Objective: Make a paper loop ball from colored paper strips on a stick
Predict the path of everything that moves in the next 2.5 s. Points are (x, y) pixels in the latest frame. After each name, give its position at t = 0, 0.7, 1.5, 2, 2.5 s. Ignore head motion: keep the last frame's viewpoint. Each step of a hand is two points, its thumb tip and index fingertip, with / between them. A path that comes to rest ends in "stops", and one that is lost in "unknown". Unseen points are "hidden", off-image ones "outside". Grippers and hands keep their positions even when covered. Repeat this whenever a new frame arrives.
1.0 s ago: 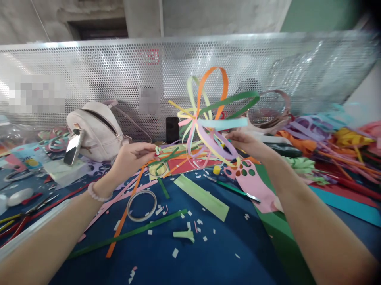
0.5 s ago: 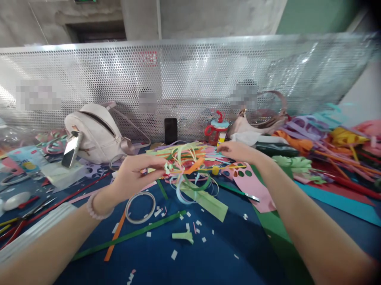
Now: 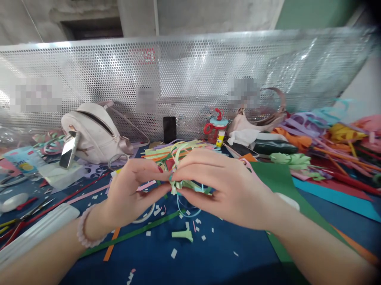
small light green paper roll: (174, 184) (175, 184) (173, 174) stops
left hand: (167, 184)/(159, 173) (166, 183)/(160, 179) (167, 180)/(169, 174) (167, 177)/(169, 176) (170, 175)/(170, 175)
right hand: (179, 187)/(172, 183) (179, 185)/(174, 186) (184, 174)/(175, 176) (183, 173)/(176, 181) (180, 171)/(177, 184)

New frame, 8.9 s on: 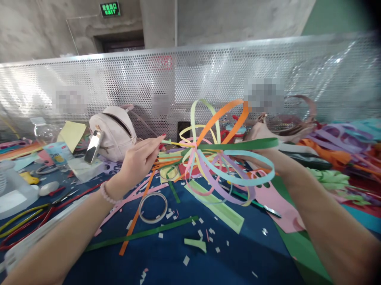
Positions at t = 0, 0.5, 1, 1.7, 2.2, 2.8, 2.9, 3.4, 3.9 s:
multicolored paper loop ball on a yellow stick: (219, 152) (217, 163) (203, 139) (191, 132) (201, 135) (200, 135) (200, 135) (200, 136) (199, 139)
small light green paper roll: (166, 142) (179, 176) (189, 169) (190, 173) (200, 185) stops
left hand: (157, 147)/(167, 137) (181, 177)/(181, 186) (191, 170)/(190, 178) (195, 177)/(197, 191) (202, 192)/(205, 214) (199, 195)/(202, 213) (199, 195)/(205, 208) (198, 195)/(203, 196) (200, 194)/(201, 216)

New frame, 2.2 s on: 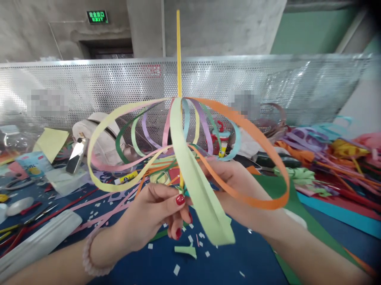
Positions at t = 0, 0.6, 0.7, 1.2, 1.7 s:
left hand: (183, 197)/(187, 218) (181, 200)/(184, 217) (180, 200)/(186, 212) (180, 201)/(183, 201) (181, 199)/(183, 221)

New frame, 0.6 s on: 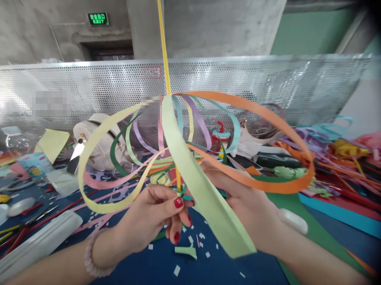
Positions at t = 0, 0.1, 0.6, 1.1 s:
left hand: (181, 200)/(184, 218) (180, 200)/(186, 212) (179, 201)/(183, 202) (181, 200)/(183, 221)

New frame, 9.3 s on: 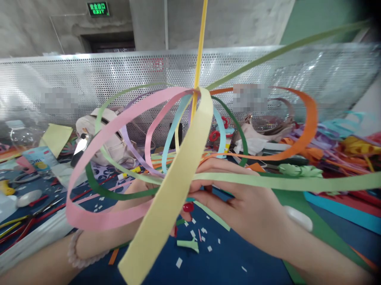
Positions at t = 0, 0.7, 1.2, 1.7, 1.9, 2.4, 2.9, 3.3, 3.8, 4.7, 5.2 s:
multicolored paper loop ball on a yellow stick: (190, 146) (190, 147) (191, 148) (193, 153) (195, 153) (196, 155) (198, 158) (198, 160) (199, 159) (200, 162) (203, 160)
small light green paper roll: hidden (184, 197) (184, 197) (184, 201) (183, 200) (183, 207) (185, 210) (184, 213) stops
right hand: (192, 188)/(190, 196) (195, 191)/(189, 203) (193, 192)/(185, 203) (193, 192)/(187, 205) (192, 195)/(185, 204) (193, 199)/(189, 211) (194, 201)/(187, 212) (193, 204)/(187, 216) (193, 203)/(189, 217) (193, 205)/(189, 217) (194, 204)/(192, 215)

